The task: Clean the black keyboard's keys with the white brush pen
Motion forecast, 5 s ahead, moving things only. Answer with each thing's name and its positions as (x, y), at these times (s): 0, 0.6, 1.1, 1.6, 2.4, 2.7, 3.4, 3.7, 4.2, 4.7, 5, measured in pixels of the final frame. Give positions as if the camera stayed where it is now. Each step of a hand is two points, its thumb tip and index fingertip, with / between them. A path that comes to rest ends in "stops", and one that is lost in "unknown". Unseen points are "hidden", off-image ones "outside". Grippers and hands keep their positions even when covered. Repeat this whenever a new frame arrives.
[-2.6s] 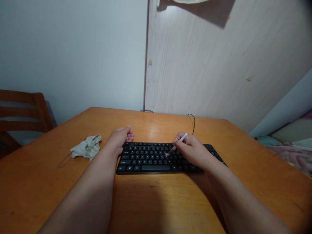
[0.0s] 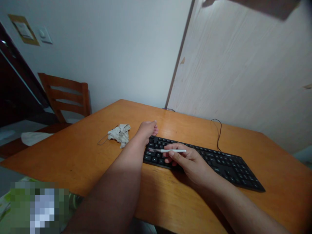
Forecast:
white brush pen: (167, 151) (185, 152) (188, 151) (203, 152) (215, 152) (222, 154) (228, 153) (223, 148) (180, 150) (161, 150) (171, 152)
right hand: (169, 152)/(165, 150) (184, 152)/(185, 154) (187, 150)/(186, 152) (201, 151)/(201, 153) (211, 150)/(212, 153) (217, 151)/(219, 154) (221, 151)/(225, 154) (218, 144)/(220, 148) (178, 147)/(179, 151) (160, 149)/(159, 152) (169, 151)/(170, 156)

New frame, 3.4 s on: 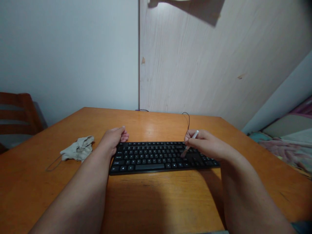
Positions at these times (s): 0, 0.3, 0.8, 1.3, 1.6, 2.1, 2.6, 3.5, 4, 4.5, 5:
white brush pen: (190, 144) (183, 141) (143, 154) (127, 158) (138, 158) (156, 156) (176, 154) (195, 150) (180, 153) (176, 158) (132, 161)
right hand: (185, 143)/(188, 146) (179, 138)/(182, 142) (140, 152)/(144, 155) (124, 158)/(126, 161) (136, 157)/(138, 161) (152, 154)/(155, 157) (173, 150)/(175, 155) (191, 145)/(193, 151) (178, 153)/(179, 159) (171, 152)/(174, 158) (128, 162)/(130, 167)

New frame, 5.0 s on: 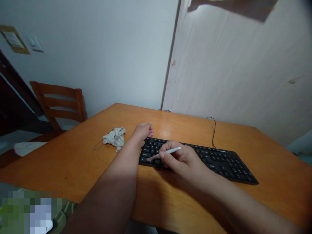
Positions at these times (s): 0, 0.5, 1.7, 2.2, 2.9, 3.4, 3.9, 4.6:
white brush pen: (163, 154) (176, 145) (160, 137) (158, 141) (160, 147) (159, 147) (156, 154) (165, 141)
right hand: (160, 154)/(161, 159) (174, 141)/(175, 145) (160, 137)/(158, 139) (158, 142)/(156, 145) (160, 146)/(160, 152) (158, 146)/(159, 152) (156, 152)/(155, 159) (164, 140)/(163, 145)

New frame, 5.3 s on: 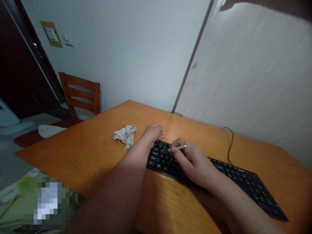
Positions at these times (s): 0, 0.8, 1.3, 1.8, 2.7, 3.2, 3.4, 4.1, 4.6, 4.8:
white brush pen: (174, 150) (179, 154) (174, 159) (181, 148) (179, 155) (181, 153) (178, 160) (187, 142) (182, 144) (182, 147)
right hand: (173, 149)/(172, 154) (178, 153)/(176, 159) (174, 158)/(172, 164) (180, 146)/(179, 153) (178, 153)/(178, 159) (180, 150)/(180, 157) (177, 157)/(177, 165) (185, 140)/(185, 146) (180, 144)/(178, 148) (179, 147)/(179, 152)

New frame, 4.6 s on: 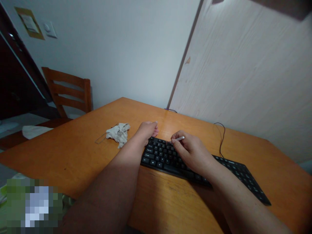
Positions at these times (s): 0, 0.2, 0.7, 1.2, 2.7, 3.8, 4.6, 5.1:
white brush pen: (175, 140) (176, 144) (176, 149) (181, 154) (180, 148) (184, 150) (183, 142) (185, 148)
right hand: (173, 141)/(172, 144) (173, 143)/(173, 148) (175, 149)/(175, 155) (178, 150)/(179, 159) (181, 147)/(180, 154) (183, 144)/(183, 152) (182, 140)/(183, 146) (183, 147)/(184, 155)

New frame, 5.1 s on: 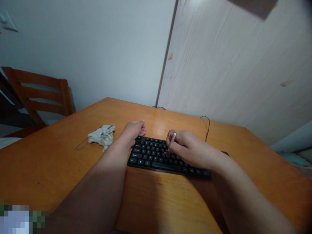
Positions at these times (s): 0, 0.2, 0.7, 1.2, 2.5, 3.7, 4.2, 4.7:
white brush pen: (171, 144) (171, 147) (176, 144) (176, 139) (177, 147) (173, 134) (179, 131) (179, 133)
right hand: (169, 144)/(170, 151) (169, 146)/(171, 154) (173, 138)/(177, 149) (174, 135)/(177, 144) (176, 146)/(177, 154) (171, 131)/(172, 137) (176, 126)/(177, 134) (177, 132)/(178, 138)

